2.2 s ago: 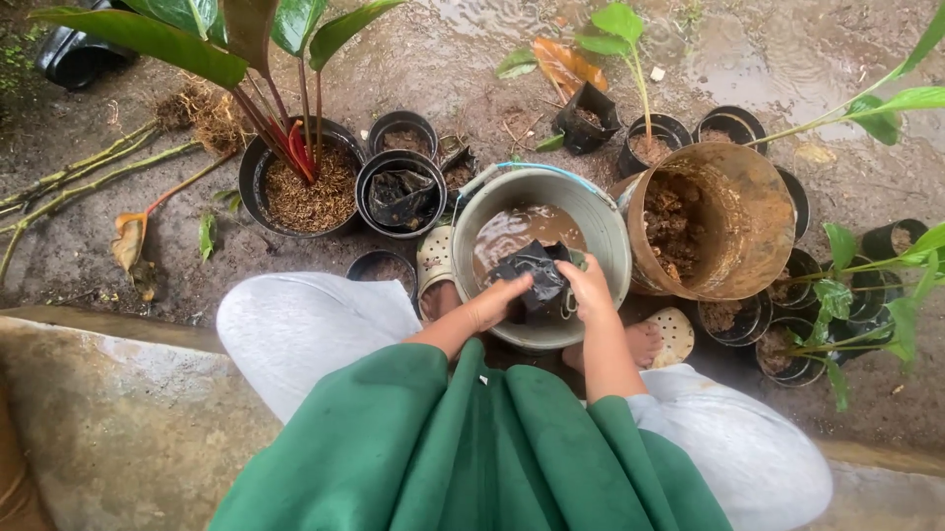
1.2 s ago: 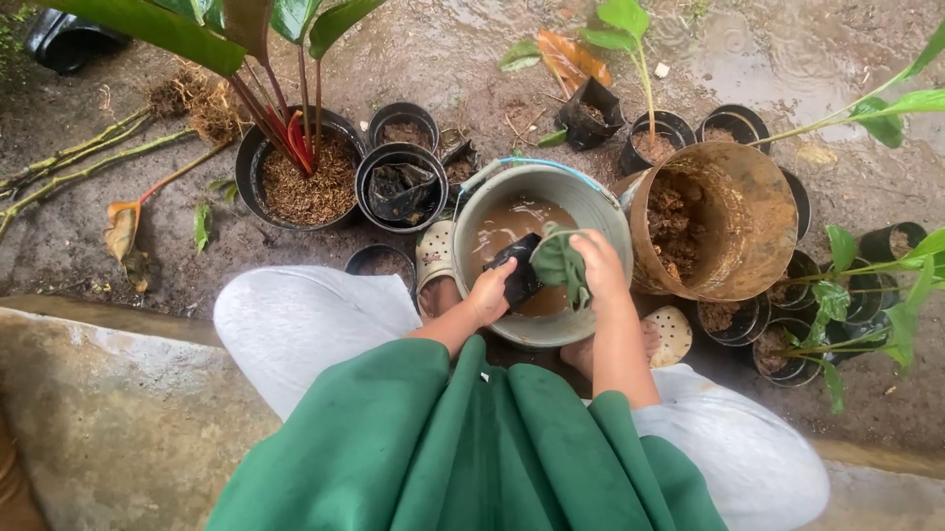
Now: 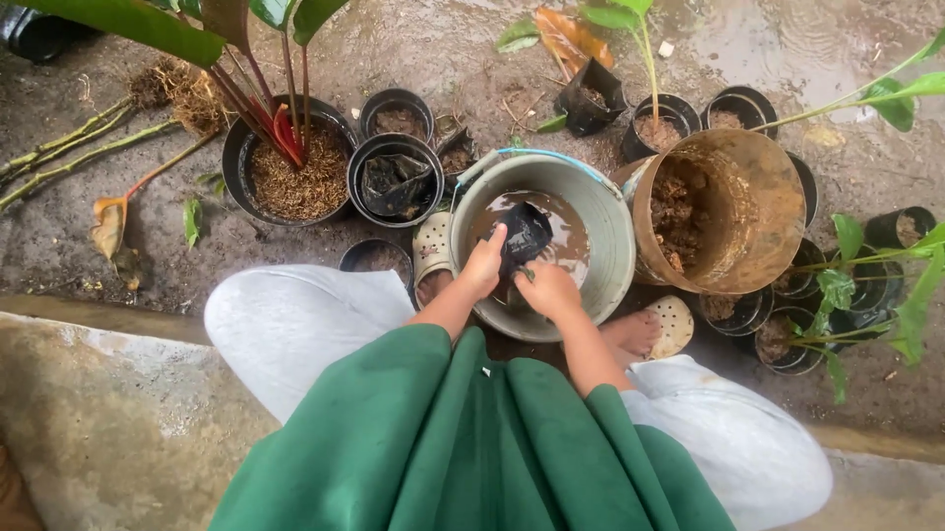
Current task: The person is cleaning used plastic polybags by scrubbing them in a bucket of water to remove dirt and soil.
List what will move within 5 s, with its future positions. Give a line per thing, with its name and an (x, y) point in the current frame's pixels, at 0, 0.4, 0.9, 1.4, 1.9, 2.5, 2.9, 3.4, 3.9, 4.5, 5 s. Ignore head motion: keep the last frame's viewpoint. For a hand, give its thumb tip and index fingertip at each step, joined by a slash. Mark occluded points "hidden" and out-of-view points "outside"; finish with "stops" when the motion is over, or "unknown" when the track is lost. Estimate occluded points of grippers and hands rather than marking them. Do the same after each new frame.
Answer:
black plastic polybag: (523, 236) (499, 234) (498, 230) (501, 234) (511, 234) (531, 245) (525, 251) (521, 262) (525, 279) (522, 270) (521, 241)
green scrubbing cloth: (527, 276) hidden hidden hidden (574, 254) (573, 259) (572, 262) (571, 266) (563, 265) (553, 242) (519, 255)
left hand: (506, 223)/(488, 246) (506, 258)/(484, 272) (506, 260)/(484, 273) (507, 261)/(485, 275) (508, 237)/(504, 247) (488, 251)/(509, 252) (493, 246)/(515, 251) (510, 243)/(527, 250) (516, 245)/(532, 255) (515, 247)/(535, 259) (497, 226)/(535, 242)
right hand: (516, 277)/(526, 285) (541, 269)/(547, 261) (533, 283)/(536, 291) (536, 290)/(540, 291) (570, 242)/(579, 234) (499, 263)/(503, 244) (506, 250)/(520, 250) (572, 238)/(585, 240) (554, 246)/(558, 236) (553, 225)/(560, 211) (509, 258)/(515, 255)

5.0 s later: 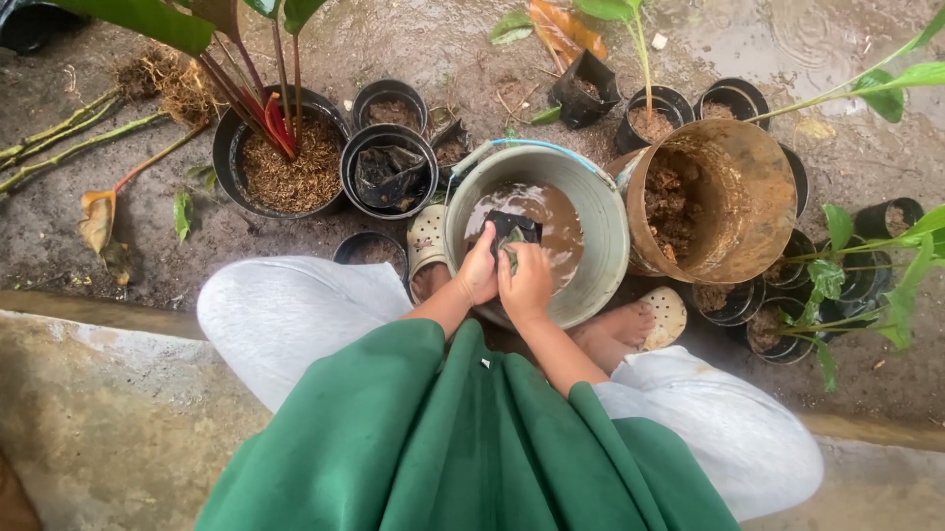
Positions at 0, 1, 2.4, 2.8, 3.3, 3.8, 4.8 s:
black plastic polybag: (514, 235) (513, 237) (499, 229) (500, 241) (502, 259) (514, 244) (525, 249)
green scrubbing cloth: (511, 248) (500, 265) hidden (545, 260) (532, 244) (500, 265) (556, 289)
left hand: (489, 219)/(528, 235) (486, 226)/(516, 239) (509, 222)/(490, 244) (506, 230)/(497, 236) (503, 244)/(519, 245) (485, 231)/(516, 242) (517, 234)/(519, 243)
right hand: (501, 252)/(507, 249) (488, 261)/(497, 258) (529, 273)/(538, 272) (532, 260)/(544, 256) (530, 244)/(535, 221) (498, 255)/(508, 254) (558, 227)/(566, 237)

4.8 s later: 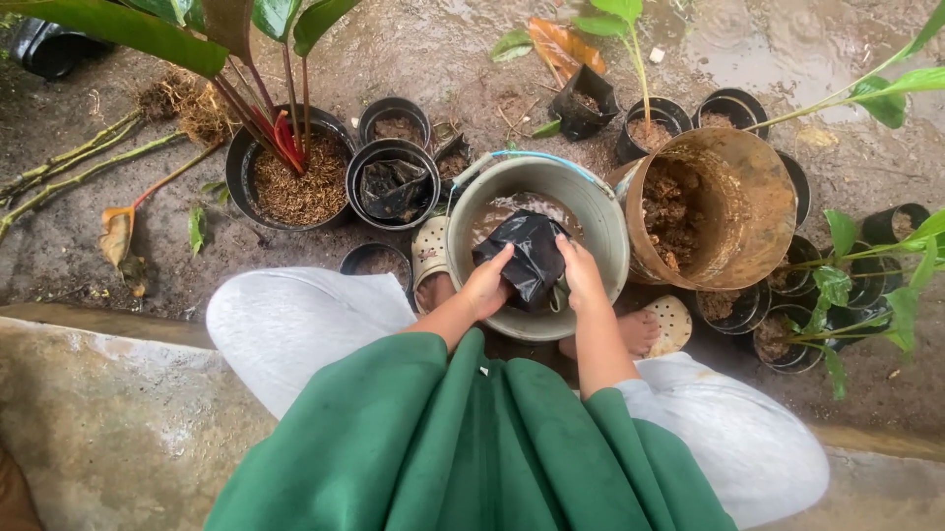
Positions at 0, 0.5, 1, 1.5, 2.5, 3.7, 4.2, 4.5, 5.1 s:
black plastic polybag: (527, 255) (521, 243) (508, 238) (502, 238) (512, 233) (510, 242) (505, 244) (507, 249) (504, 268)
green scrubbing cloth: (558, 295) (550, 285) hidden hidden (499, 241) hidden (557, 262) (558, 228) (513, 221)
left hand: (518, 240)/(521, 249) (530, 246)/(508, 244) (508, 247)/(483, 261) (493, 233)/(471, 256) (480, 231)/(504, 244) (491, 220)/(487, 243) (502, 240)/(487, 252) (509, 260)/(502, 258) (511, 275)/(508, 286)
right hand: (559, 233)/(567, 244) (555, 233)/(564, 244) (529, 292)/(535, 284) (529, 276)/(540, 277) (488, 252)/(492, 247) (526, 303)/(536, 278) (534, 241)/(550, 248) (557, 215)/(566, 197) (502, 215)/(513, 218)

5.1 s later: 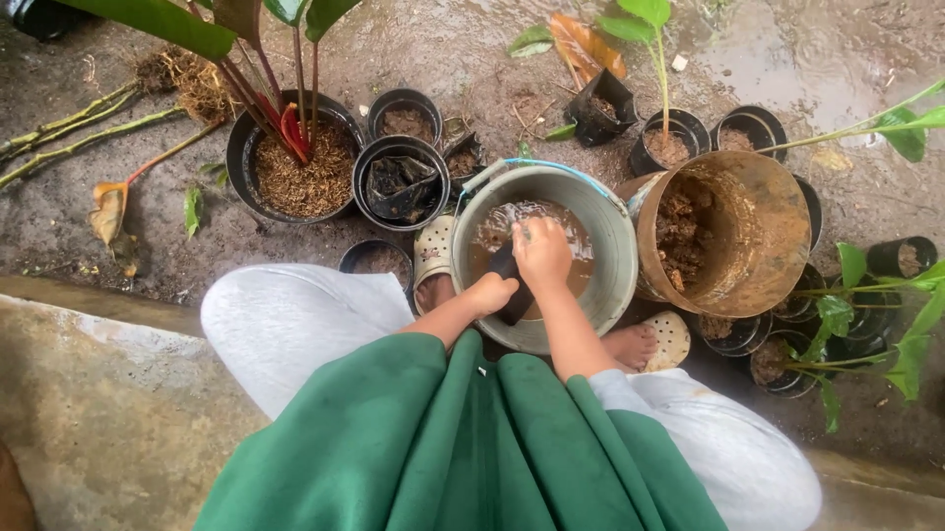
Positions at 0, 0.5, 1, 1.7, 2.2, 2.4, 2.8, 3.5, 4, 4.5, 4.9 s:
black plastic polybag: (509, 277) (523, 270) (519, 261) (519, 258) (520, 253) (495, 263) (519, 243) (509, 249) (503, 264) (506, 258) (527, 256)
green scrubbing cloth: (524, 233) (543, 238) (562, 242) (562, 243) (562, 243) (527, 237) (508, 242) (553, 278) (529, 255) (521, 272) (556, 264)
left hand: (516, 285)/(511, 295) (532, 308)/(513, 315) (514, 244)/(519, 259) (516, 246)/(505, 254) (512, 254)/(506, 258) (506, 243)/(515, 251) (494, 231)/(527, 246) (543, 258)/(527, 266) (539, 304)/(530, 295) (534, 309)/(532, 282) (556, 282)/(540, 268)
right hand: (514, 226)/(524, 230) (521, 239)/(563, 234) (544, 236)/(552, 238) (549, 290)/(552, 288) (571, 243)/(570, 219) (518, 242)/(521, 220) (499, 259)/(503, 260) (553, 255)/(558, 258) (521, 262)/(526, 254) (501, 289)/(525, 277) (540, 270)/(551, 263)

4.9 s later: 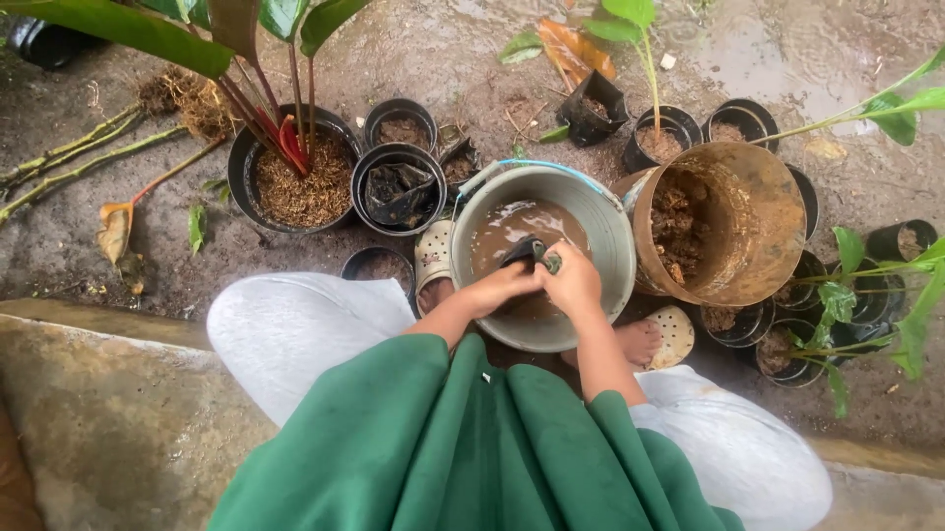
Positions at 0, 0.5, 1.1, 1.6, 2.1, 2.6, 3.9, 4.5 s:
black plastic polybag: (521, 254) (512, 258) (509, 254) (507, 255) (500, 264) (517, 257) (529, 266) (526, 268)
green scrubbing cloth: (551, 261) (563, 274) (565, 266) (568, 258) (511, 238) hidden hidden hidden
left hand: (550, 277)/(535, 265) (500, 235)/(506, 246) (505, 238)/(501, 252) (514, 257)/(493, 261) (501, 238)/(509, 252) (495, 236)/(511, 246) (525, 264)/(525, 226) (501, 267)/(513, 251)
right hand: (535, 268)/(546, 260) (548, 250)/(558, 257) (539, 297)/(544, 291) (571, 251)/(580, 234) (505, 251)/(511, 232) (552, 264)/(565, 258) (544, 270)/(542, 255) (538, 281)/(536, 262)

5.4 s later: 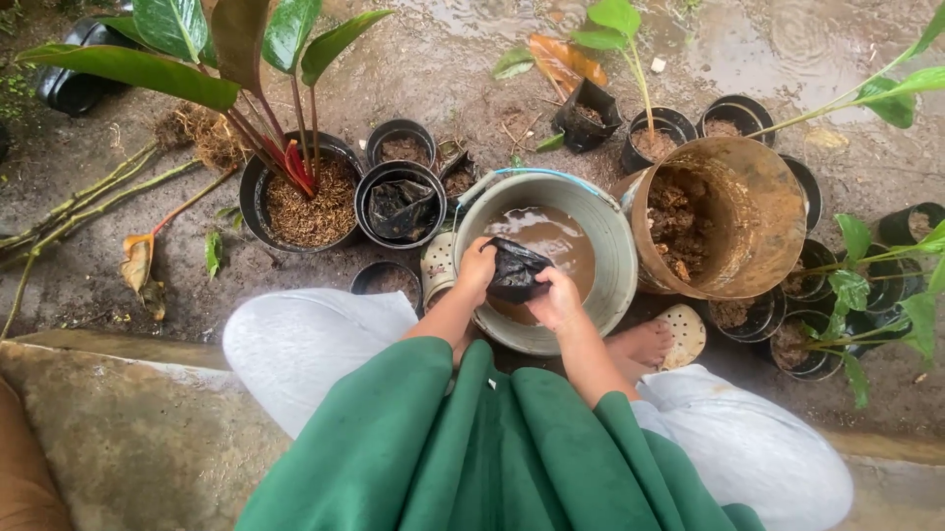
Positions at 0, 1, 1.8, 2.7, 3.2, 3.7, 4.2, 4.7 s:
black plastic polybag: (517, 271) (540, 270) (526, 271) (521, 259) (530, 272) (536, 277) (535, 259) (523, 256)
left hand: (489, 247)/(498, 243) (516, 281)/(519, 263) (515, 266)/(510, 258) (504, 266)/(498, 256) (527, 281)/(523, 271) (507, 271)/(500, 268) (535, 286)/(526, 268) (531, 273)/(522, 267)
right hand: (533, 276)/(527, 259) (563, 259)/(548, 246) (533, 252)/(530, 250) (545, 256)/(547, 253) (531, 277)/(545, 263) (558, 279)/(563, 265) (547, 265)/(552, 249) (553, 265)/(550, 253)

